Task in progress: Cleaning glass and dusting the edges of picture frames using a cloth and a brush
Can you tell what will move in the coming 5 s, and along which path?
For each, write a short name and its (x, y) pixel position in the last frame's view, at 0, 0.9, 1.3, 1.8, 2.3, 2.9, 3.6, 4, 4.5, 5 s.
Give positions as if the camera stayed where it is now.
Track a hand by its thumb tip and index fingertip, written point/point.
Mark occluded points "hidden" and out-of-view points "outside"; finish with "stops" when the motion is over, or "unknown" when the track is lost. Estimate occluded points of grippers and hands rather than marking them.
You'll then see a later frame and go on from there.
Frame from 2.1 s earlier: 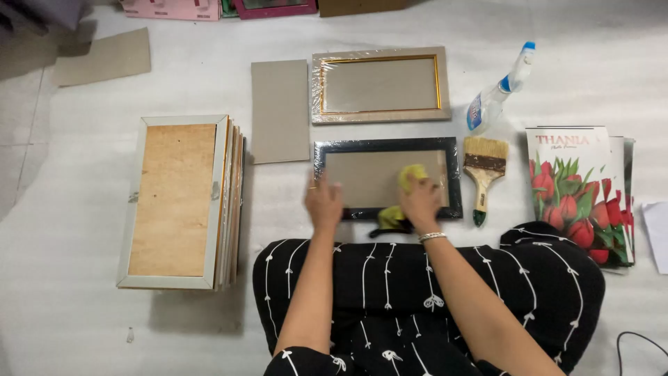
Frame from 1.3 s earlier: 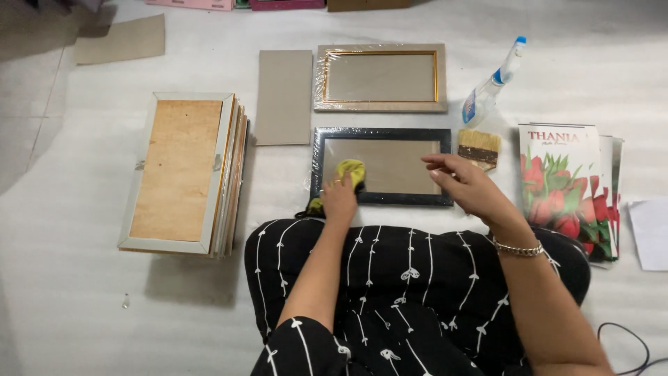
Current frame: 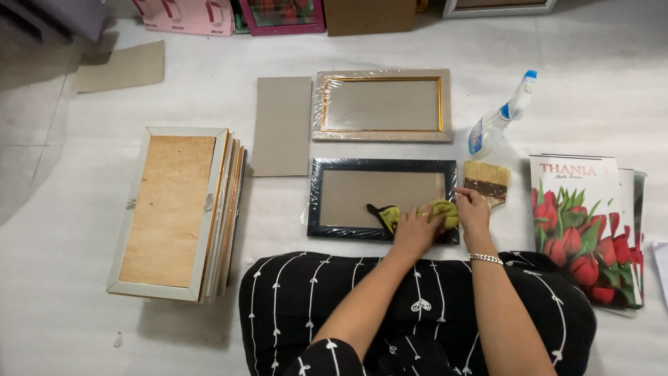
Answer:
yellow cloth with black trim: (420, 215) (418, 210) (322, 182) (428, 196) (318, 174) (424, 181) (361, 178) (427, 187) (329, 195) (420, 212)
left hand: (434, 226)/(442, 217) (436, 217)/(448, 208) (333, 184)/(327, 167) (448, 207)/(458, 192) (330, 174)/(318, 155) (438, 188)/(449, 174) (382, 179)/(373, 156) (442, 199)/(456, 187) (345, 202)/(333, 179) (429, 225)/(442, 217)

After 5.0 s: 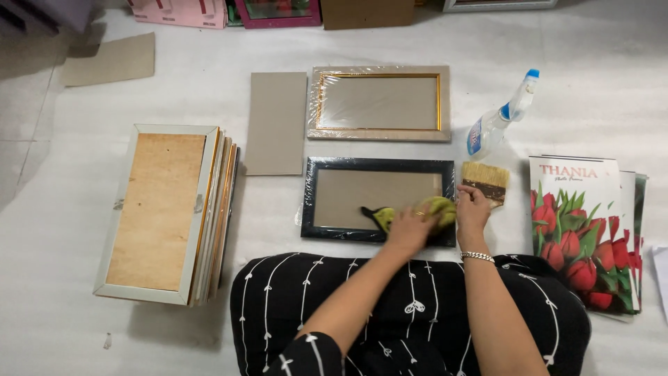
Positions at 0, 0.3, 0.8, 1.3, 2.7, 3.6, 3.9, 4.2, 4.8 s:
yellow cloth with black trim: (417, 213) (320, 202) (397, 220) (404, 166) (336, 189) (317, 185) (321, 166) (324, 214) (330, 188)
left hand: (427, 226)/(440, 218) (327, 214)/(336, 196) (405, 235)/(416, 227) (412, 177)/(423, 159) (349, 204)/(352, 184) (327, 197)/(327, 175) (335, 172)/(330, 152) (333, 230)/(337, 207) (343, 199)/(343, 177)
right hand: (461, 195)/(457, 187) (460, 195)/(456, 187) (459, 194)/(455, 188) (458, 196)/(454, 189) (449, 197)/(444, 191) (444, 198)/(437, 193) (444, 198)/(438, 193) (440, 198)/(434, 193) (439, 199)/(433, 195)

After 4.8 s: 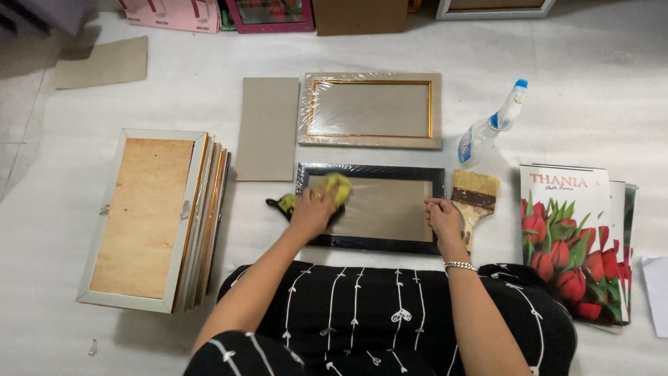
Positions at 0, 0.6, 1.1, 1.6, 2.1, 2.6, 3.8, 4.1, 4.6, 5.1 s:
yellow cloth with black trim: (323, 194) (339, 180) (358, 182) (398, 219) (379, 180) (405, 193) (375, 204) (362, 216) (342, 215) (316, 179)
left hand: (335, 205)/(336, 183) (359, 184)/(354, 164) (376, 191)/(375, 177) (410, 235)/(417, 224) (396, 188)/(396, 169) (418, 202)/(426, 188) (392, 219)/(397, 201) (375, 230)/(380, 215) (354, 230)/(358, 210) (331, 187)/(325, 167)
right hand: (431, 206)/(426, 202) (433, 207)/(427, 204) (432, 207)/(426, 203) (441, 205)/(435, 200) (444, 204)/(438, 199) (449, 203)/(444, 196) (449, 202)/(445, 196) (446, 203)/(441, 197) stops

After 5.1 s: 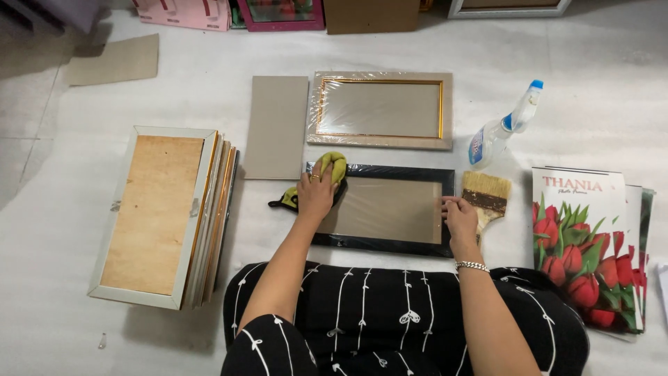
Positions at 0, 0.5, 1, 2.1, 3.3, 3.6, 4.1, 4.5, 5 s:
yellow cloth with black trim: (320, 176) (312, 223) (316, 177) (315, 213) (311, 220) (313, 219) (314, 186) (315, 232) (330, 177)
left hand: (336, 185)/(330, 164) (320, 240)/(326, 218) (329, 184)/(324, 164) (326, 225)/(325, 203) (322, 231)/(322, 211) (324, 228)/(324, 209) (325, 195)/(322, 178) (321, 244)/(323, 226) (346, 182)/(341, 163)
right hand: (448, 204)/(443, 199) (444, 204)/(438, 199) (444, 205)/(439, 201) (439, 205)/(433, 201) stops

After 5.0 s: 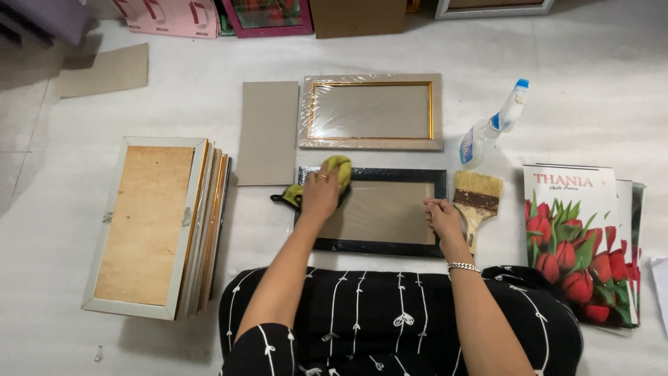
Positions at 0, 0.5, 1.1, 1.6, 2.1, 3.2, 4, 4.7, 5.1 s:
yellow cloth with black trim: (324, 180) (409, 216) (407, 233) (323, 219) (410, 208) (362, 193) (416, 226) (307, 219) (407, 228)
left hand: (339, 185)/(334, 166) (422, 226)/(432, 217) (418, 244)/(426, 237) (337, 231)/(336, 216) (426, 216)/(430, 208) (375, 199)/(375, 185) (438, 239)/(438, 220) (322, 226)/(315, 207) (424, 236)/(426, 225)
right hand: (431, 206)/(426, 203) (453, 199)/(449, 193) stops

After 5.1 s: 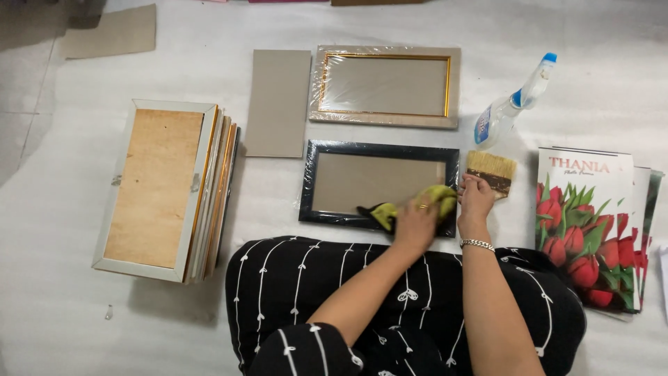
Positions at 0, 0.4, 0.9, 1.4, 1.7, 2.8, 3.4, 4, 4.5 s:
yellow cloth with black trim: (417, 207) (337, 169) (405, 169) (342, 162) (361, 177) (367, 205) (369, 204) (322, 154) (362, 194)
left hand: (434, 216)/(437, 204) (353, 170)/(346, 153) (432, 173)/(422, 155) (355, 161)/(353, 142) (377, 176)/(367, 159) (382, 214)/(375, 196) (383, 220)/(387, 197) (336, 155)/(328, 136) (375, 203)/(381, 186)

